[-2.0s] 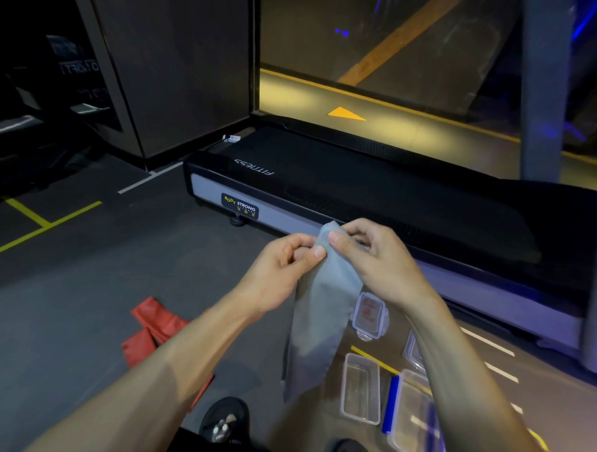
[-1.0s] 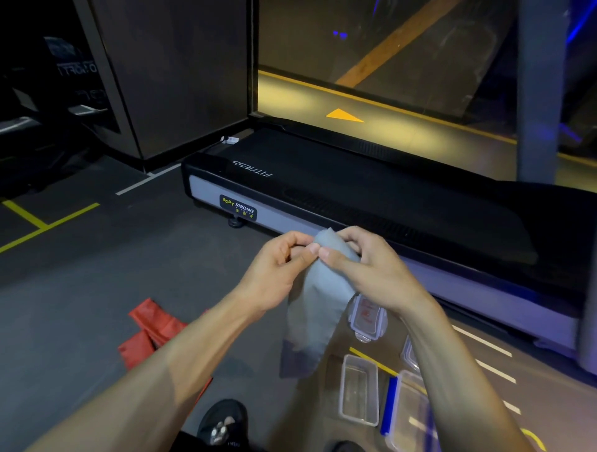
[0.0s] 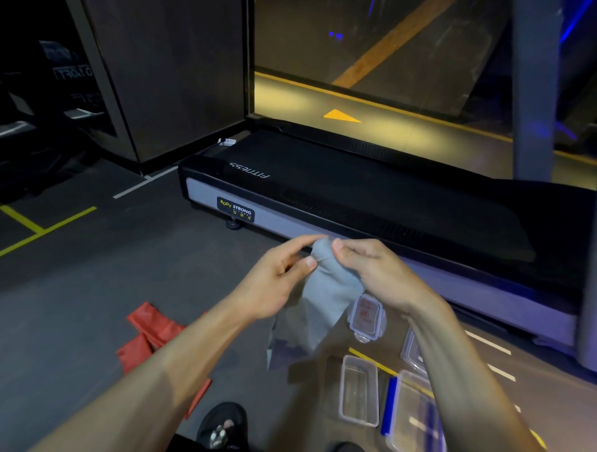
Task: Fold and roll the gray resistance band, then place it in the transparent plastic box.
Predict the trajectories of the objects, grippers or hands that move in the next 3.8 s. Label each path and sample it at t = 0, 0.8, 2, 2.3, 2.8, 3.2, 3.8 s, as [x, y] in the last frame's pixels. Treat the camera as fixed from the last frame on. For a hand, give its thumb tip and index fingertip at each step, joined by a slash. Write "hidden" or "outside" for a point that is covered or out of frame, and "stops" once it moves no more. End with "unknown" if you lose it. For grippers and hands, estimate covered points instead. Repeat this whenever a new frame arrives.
gray resistance band: [320, 296] [318, 294] [319, 294] [311, 308] [327, 289] [325, 299] [332, 294]
left hand: [316, 259]/[327, 239] [312, 253]/[316, 230] [312, 258]/[325, 236] [313, 248]/[311, 258] [316, 252]/[317, 274] [325, 264]/[328, 279] [322, 254]/[333, 272]
right hand: [328, 235]/[317, 264] [330, 230]/[326, 256] [331, 234]/[327, 264] [316, 249]/[317, 258] [331, 243]/[341, 246] [331, 245]/[344, 245] [337, 246]/[343, 254]

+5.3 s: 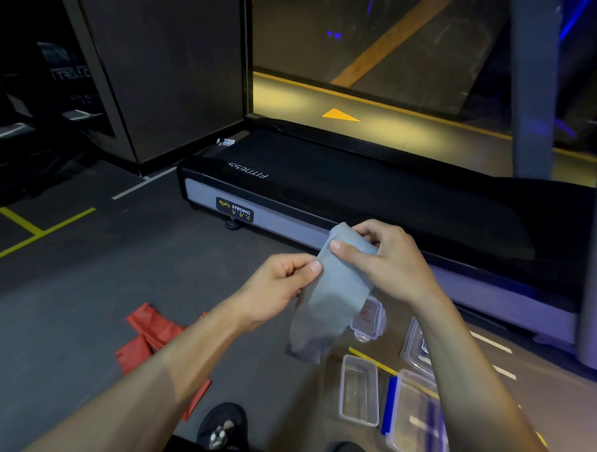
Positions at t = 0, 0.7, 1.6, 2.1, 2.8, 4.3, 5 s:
gray resistance band: [333, 291] [330, 288] [327, 286] [319, 300] [323, 293] stops
left hand: [321, 263]/[330, 278] [319, 259]/[329, 266] [314, 259]/[322, 255] [315, 254]/[318, 256] [319, 259]/[326, 242] [315, 263]/[321, 273] [319, 256]/[318, 275]
right hand: [332, 244]/[344, 243] [341, 233]/[333, 262] [333, 233]/[326, 252] [315, 248]/[321, 250] [331, 232]/[327, 252] [336, 236]/[335, 249] [315, 253]/[330, 253]

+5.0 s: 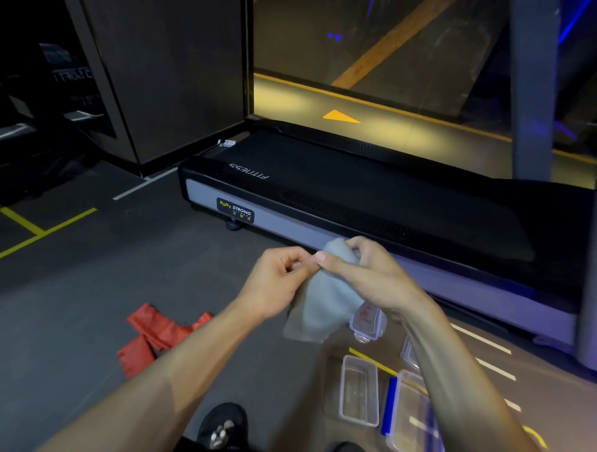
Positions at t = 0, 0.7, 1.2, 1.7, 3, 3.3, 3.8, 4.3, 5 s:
gray resistance band: [326, 293] [344, 266] [344, 265] [346, 273] [333, 278] [331, 277] [334, 276] [335, 272] [319, 268]
left hand: [320, 256]/[319, 274] [309, 295]/[307, 284] [309, 293]/[300, 306] [302, 284]/[298, 287] [314, 268]/[307, 276] [315, 271]/[309, 278] [310, 279]/[321, 296] [301, 269]/[304, 285] [284, 240]/[277, 259]
right hand: [316, 253]/[331, 253] [331, 227]/[341, 240] [346, 217]/[353, 217] [358, 215]/[356, 234] [341, 210]/[355, 237] [339, 208]/[362, 236] [344, 209]/[364, 234] [355, 213]/[359, 242] [361, 229]/[336, 249]

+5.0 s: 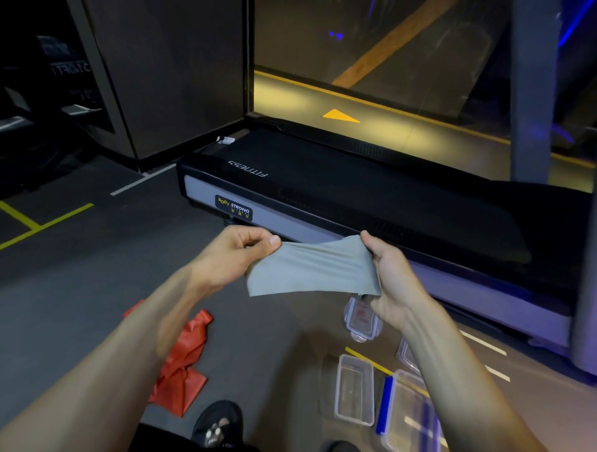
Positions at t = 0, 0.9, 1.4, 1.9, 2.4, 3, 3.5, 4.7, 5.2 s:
gray resistance band: [317, 267] [321, 270] [320, 274] [321, 276] [316, 275] [322, 276] [325, 276] [331, 269] [349, 262]
left hand: [282, 238]/[275, 258] [292, 244]/[287, 264] [294, 246]/[292, 264] [301, 248]/[299, 266] [300, 247]/[301, 261] [311, 247]/[307, 259] [315, 247]/[313, 259] [318, 244]/[317, 252] [337, 234]/[337, 252]
right hand: [360, 229]/[335, 248] [357, 231]/[326, 251] [348, 232]/[321, 257] [336, 226]/[312, 259] [342, 235]/[315, 256] [347, 239]/[313, 255] [330, 238]/[316, 255] [352, 241]/[322, 251] [368, 233]/[330, 247]

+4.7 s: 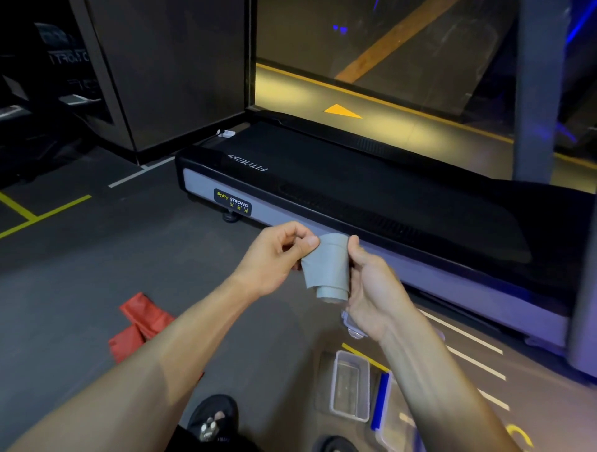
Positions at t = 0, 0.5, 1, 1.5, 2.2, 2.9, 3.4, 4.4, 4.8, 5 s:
gray resistance band: [328, 266] [347, 259] [371, 260] [370, 257] [380, 301] [403, 398] [395, 396] hidden hidden hidden
small transparent plastic box: [350, 385] [350, 385] [350, 385] [350, 385] [350, 385] [352, 382] [349, 366] [352, 371] stops
left hand: [316, 240]/[314, 248] [335, 230]/[335, 248] [352, 238]/[346, 249] [380, 257]/[373, 242] [385, 300]/[381, 290] [343, 375]/[332, 365] [339, 354]/[340, 345] [339, 357]/[335, 345] [331, 358]/[329, 347] [328, 358]/[327, 347]
right hand: [350, 237]/[320, 247] [367, 230]/[328, 243] [374, 221]/[361, 239] [385, 225]/[374, 238] [387, 290]/[378, 290] [405, 387]/[412, 393] [395, 378]/[401, 384] [397, 372]/[397, 379] [382, 378]/[385, 381] [386, 374]/[388, 378]

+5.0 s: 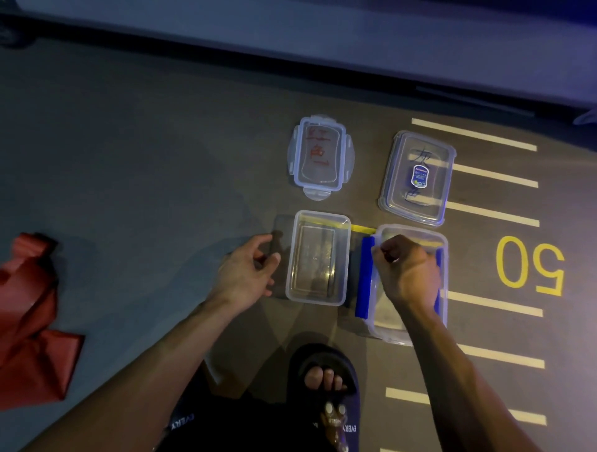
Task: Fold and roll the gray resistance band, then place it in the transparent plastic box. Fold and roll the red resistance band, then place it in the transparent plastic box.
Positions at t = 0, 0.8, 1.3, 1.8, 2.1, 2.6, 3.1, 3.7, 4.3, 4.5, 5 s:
long wide red resistance band: outside outside outside [3, 330] outside [34, 322] [51, 315] [52, 280] outside outside [62, 276]
short red resistance loop band: [1, 292] [1, 292] [16, 265] [85, 266] [30, 256] [92, 202] [133, 237] [133, 237] [130, 243] [109, 250] [135, 250]
left hand: [275, 254]/[272, 235] [33, 352]/[9, 342] [39, 283]/[41, 308] [50, 267]/[54, 287] outside/[1, 256] [2, 187]/[24, 171] [100, 323]/[97, 295] [118, 237]/[121, 240] [134, 273]/[123, 254] [81, 274]/[62, 267] [105, 273]/[104, 272]
right hand: [374, 248]/[378, 254] [126, 331]/[127, 319] [142, 323]/[138, 298] [152, 292]/[148, 273] [147, 315]/[158, 255] [167, 312]/[187, 266] [180, 313]/[170, 312] [145, 288]/[156, 271] [131, 237]/[137, 231] [110, 254]/[118, 219] [145, 248]/[151, 243]

